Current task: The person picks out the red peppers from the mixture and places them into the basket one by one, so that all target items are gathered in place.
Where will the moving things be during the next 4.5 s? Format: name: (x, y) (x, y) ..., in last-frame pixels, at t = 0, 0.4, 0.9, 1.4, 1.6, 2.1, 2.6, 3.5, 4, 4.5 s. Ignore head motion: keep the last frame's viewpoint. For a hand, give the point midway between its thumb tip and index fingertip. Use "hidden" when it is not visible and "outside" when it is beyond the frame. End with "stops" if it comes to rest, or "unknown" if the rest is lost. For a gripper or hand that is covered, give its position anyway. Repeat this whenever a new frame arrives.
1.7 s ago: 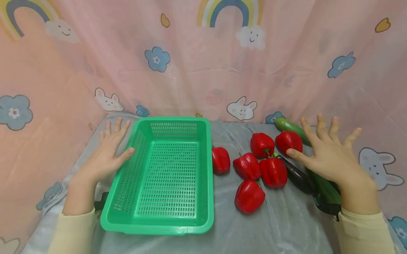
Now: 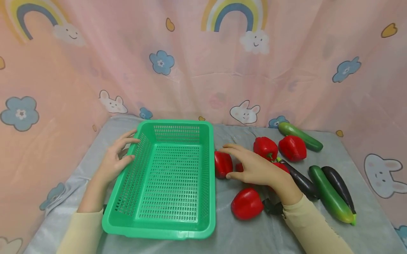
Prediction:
red bell pepper: (223, 164) (223, 164) (224, 165) (226, 162) (226, 160) (229, 154) (231, 149) (215, 132) (202, 126) (186, 121)
right hand: (229, 164) (226, 165) (227, 166) (231, 163) (232, 160) (235, 155) (236, 150) (219, 132) (205, 126) (190, 121)

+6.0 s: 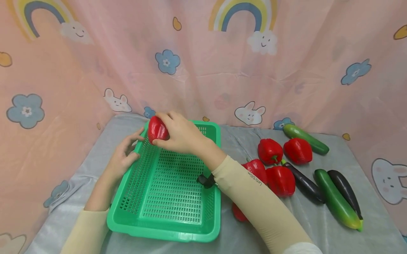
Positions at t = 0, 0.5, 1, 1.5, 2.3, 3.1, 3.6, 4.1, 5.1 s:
red bell pepper: (160, 131) (159, 140) (160, 144) (163, 146) (164, 147) stops
right hand: (161, 129) (161, 138) (162, 142) (165, 145) (167, 146) (168, 146) (165, 139) (165, 137) (190, 143)

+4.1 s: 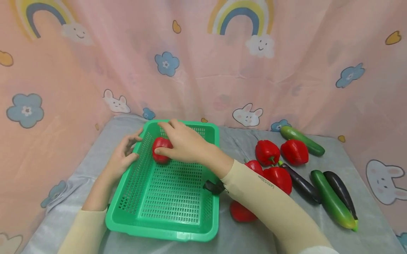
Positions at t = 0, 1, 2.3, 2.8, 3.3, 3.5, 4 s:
right hand: (164, 137) (189, 143) (273, 133) (284, 135) (291, 142) (293, 145) (293, 149)

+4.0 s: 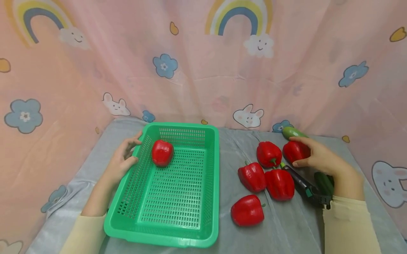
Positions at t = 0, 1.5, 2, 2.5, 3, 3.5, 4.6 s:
red bell pepper: (296, 152) (296, 148) (296, 145) (295, 140) (290, 137) (282, 134) (238, 122)
right hand: (296, 151) (295, 147) (295, 144) (293, 140) (290, 136) (280, 133) (238, 121)

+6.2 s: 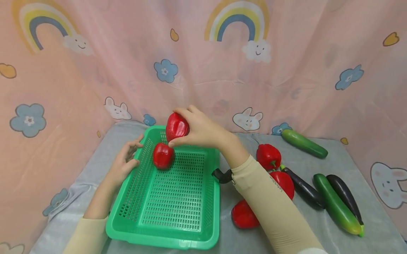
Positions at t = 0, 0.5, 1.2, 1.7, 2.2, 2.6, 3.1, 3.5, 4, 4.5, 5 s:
red bell pepper: (178, 128) (174, 133) (178, 147) (182, 150) (182, 153) (182, 155) (183, 155) (185, 156) stops
right hand: (178, 127) (173, 132) (178, 149) (183, 153) (182, 156) (182, 156) (182, 154) (182, 153) (181, 154) (180, 151) (182, 151)

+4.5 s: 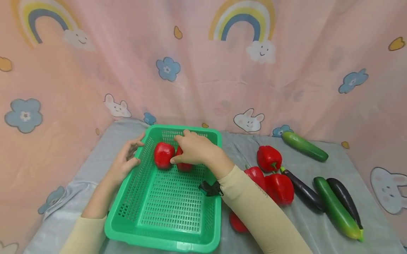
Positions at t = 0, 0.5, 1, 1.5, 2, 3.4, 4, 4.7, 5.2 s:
right hand: (180, 151) (183, 151) (196, 148) (211, 146) (228, 150) (270, 150) (279, 156) (284, 159) (283, 163)

